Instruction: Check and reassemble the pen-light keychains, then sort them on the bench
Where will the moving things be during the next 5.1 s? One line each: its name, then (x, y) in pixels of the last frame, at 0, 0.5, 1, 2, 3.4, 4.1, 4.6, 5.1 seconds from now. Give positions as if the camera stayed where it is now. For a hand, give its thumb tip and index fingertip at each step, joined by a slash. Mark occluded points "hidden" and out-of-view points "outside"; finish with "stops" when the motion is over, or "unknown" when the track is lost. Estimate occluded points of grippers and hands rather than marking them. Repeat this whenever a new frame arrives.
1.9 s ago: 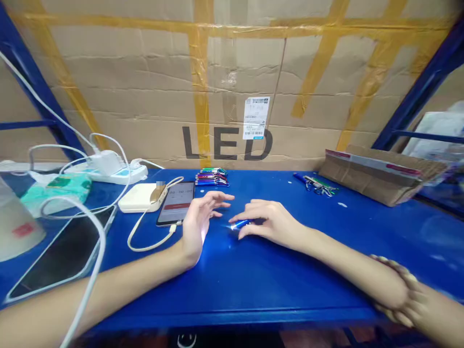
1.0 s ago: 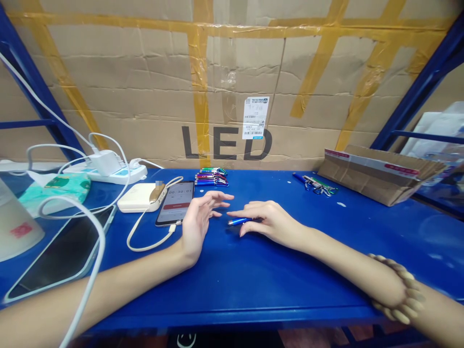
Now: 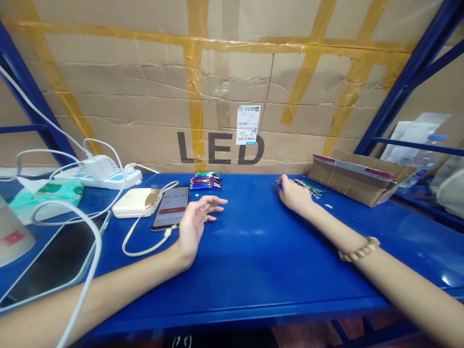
blue pen-light keychain: (279, 186) (247, 193) (211, 201) (232, 208) (238, 227) (235, 216) (231, 218) (232, 220)
left hand: (205, 198)/(221, 202) (215, 207)/(226, 230) (213, 207)/(225, 228) (227, 206)/(226, 206) (211, 205)/(218, 205) (228, 208)/(224, 212) stops
right hand: (282, 189)/(277, 185) (225, 194)/(223, 188) (216, 203)/(217, 201) (240, 211)/(225, 202) (227, 236)/(220, 233) (235, 214)/(226, 201) (279, 180)/(277, 174) (284, 182)/(280, 177)

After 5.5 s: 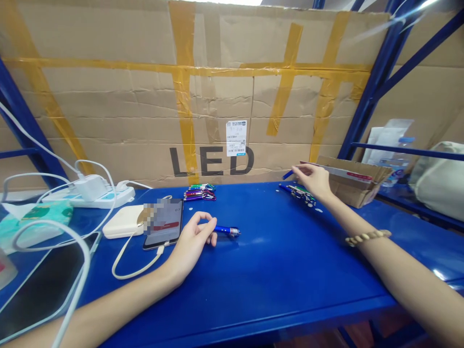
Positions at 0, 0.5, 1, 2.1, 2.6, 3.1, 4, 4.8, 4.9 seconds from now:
blue pen-light keychain: (225, 230) (226, 231) (224, 228) (226, 226) (228, 229) (226, 237) stops
blue pen-light keychain: (289, 174) (300, 175) (287, 186) (282, 191) stops
left hand: (221, 216)/(215, 222) (221, 216)/(215, 222) (218, 218)/(217, 217) (220, 219)/(226, 223) (224, 221)/(222, 228) (204, 213)/(216, 218) (204, 214)/(214, 221) (200, 215)/(211, 219) (200, 214)/(212, 218)
right hand: (292, 169)/(292, 170) (304, 169)/(302, 171) (288, 188)/(286, 188) (221, 229)/(209, 227) (220, 234)/(216, 236) (219, 246)/(211, 242) (219, 255)/(214, 247) (219, 249)/(214, 247) (219, 248)/(215, 246)

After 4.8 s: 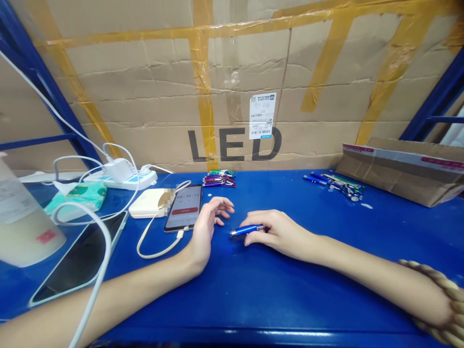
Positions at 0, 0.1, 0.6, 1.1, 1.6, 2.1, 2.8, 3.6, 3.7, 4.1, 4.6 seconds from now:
blue pen-light keychain: (248, 230) (249, 229) (249, 233) (249, 231) (250, 229) (251, 233) (248, 231) (276, 194) (285, 189) (309, 189) (309, 189)
right hand: (240, 240)/(234, 237) (240, 240)/(236, 236) (238, 246)/(236, 238) (239, 243)/(234, 237) (240, 243)/(233, 234) (238, 247)/(239, 237) (240, 242)/(234, 236) (273, 195)/(277, 194) (283, 188)/(292, 191) (333, 172)/(333, 175) (326, 177)/(327, 179)

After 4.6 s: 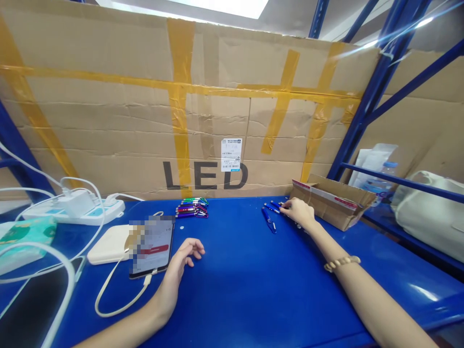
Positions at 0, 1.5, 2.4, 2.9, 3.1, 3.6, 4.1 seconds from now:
blue pen-light body: hidden (227, 249) (219, 259) (221, 265) (216, 270) (232, 278) (216, 266)
blue carabiner clip with end cap: hidden (235, 250) (223, 257) (224, 261) (223, 257) (225, 242) (281, 212)
left hand: (192, 243)/(202, 251) (233, 255)/(234, 258) (220, 250)/(215, 276) (221, 257)/(217, 277) (224, 268)/(222, 283) (231, 280)/(235, 287) (228, 258)/(232, 273)
right hand: (281, 208)/(282, 209) (233, 241)/(224, 243) (229, 267)/(214, 253) (228, 268)/(225, 276) (229, 264)/(228, 274) (230, 247)/(228, 251) (282, 214)/(286, 220)

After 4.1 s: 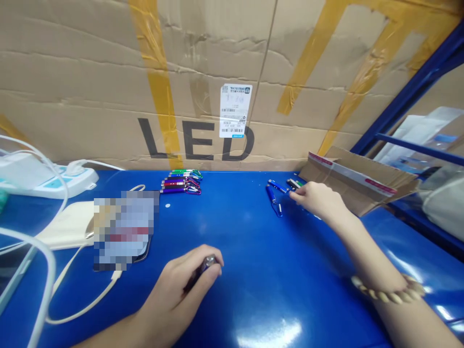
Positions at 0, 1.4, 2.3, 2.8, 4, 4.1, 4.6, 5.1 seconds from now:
blue pen-light body: (202, 270) (215, 248) (204, 244) (213, 236) (210, 249) (211, 249) (204, 240) (198, 236)
blue carabiner clip with end cap: (293, 193) (285, 210) stops
small silver button battery: hidden hidden (233, 229) (238, 225) (232, 233) (230, 237) stops
left hand: (219, 261)/(224, 276) (223, 253)/(226, 241) (212, 231)/(205, 230) (215, 236)/(201, 237) (222, 253)/(220, 241) (223, 256)/(221, 243) (204, 224)/(203, 230) (195, 216)/(201, 228)
right hand: (292, 195)/(295, 202) (287, 194)/(291, 196) (236, 231)/(231, 230) (240, 226)/(239, 226) (237, 238)/(232, 236) (237, 242)/(229, 239) (236, 241)/(230, 237) (233, 244)/(229, 240)

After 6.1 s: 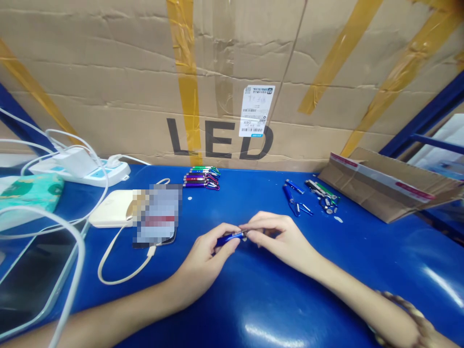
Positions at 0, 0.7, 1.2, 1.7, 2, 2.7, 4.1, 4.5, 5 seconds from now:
blue pen-light body: (229, 239) (231, 243) (228, 235) (224, 237) (226, 235) (222, 239) (216, 237) (215, 240) (226, 251)
blue carabiner clip with end cap: (305, 208) (305, 208) hidden hidden hidden (304, 206) (242, 250) (239, 245) (242, 232)
left hand: (240, 236)/(244, 241) (240, 240)/(236, 249) (239, 232)/(234, 234) (224, 218)/(229, 232) (232, 219)/(230, 231) (228, 221)/(232, 232) (235, 234)/(223, 241) (230, 236)/(221, 243) (237, 250)/(232, 260)
right hand: (245, 232)/(237, 230) (245, 234)/(238, 235) (274, 195)/(267, 192) (275, 193)/(270, 192) (273, 197)/(267, 198) (303, 210)/(300, 203) (238, 237)/(223, 242) (239, 253)/(224, 240) (250, 237)/(234, 222)

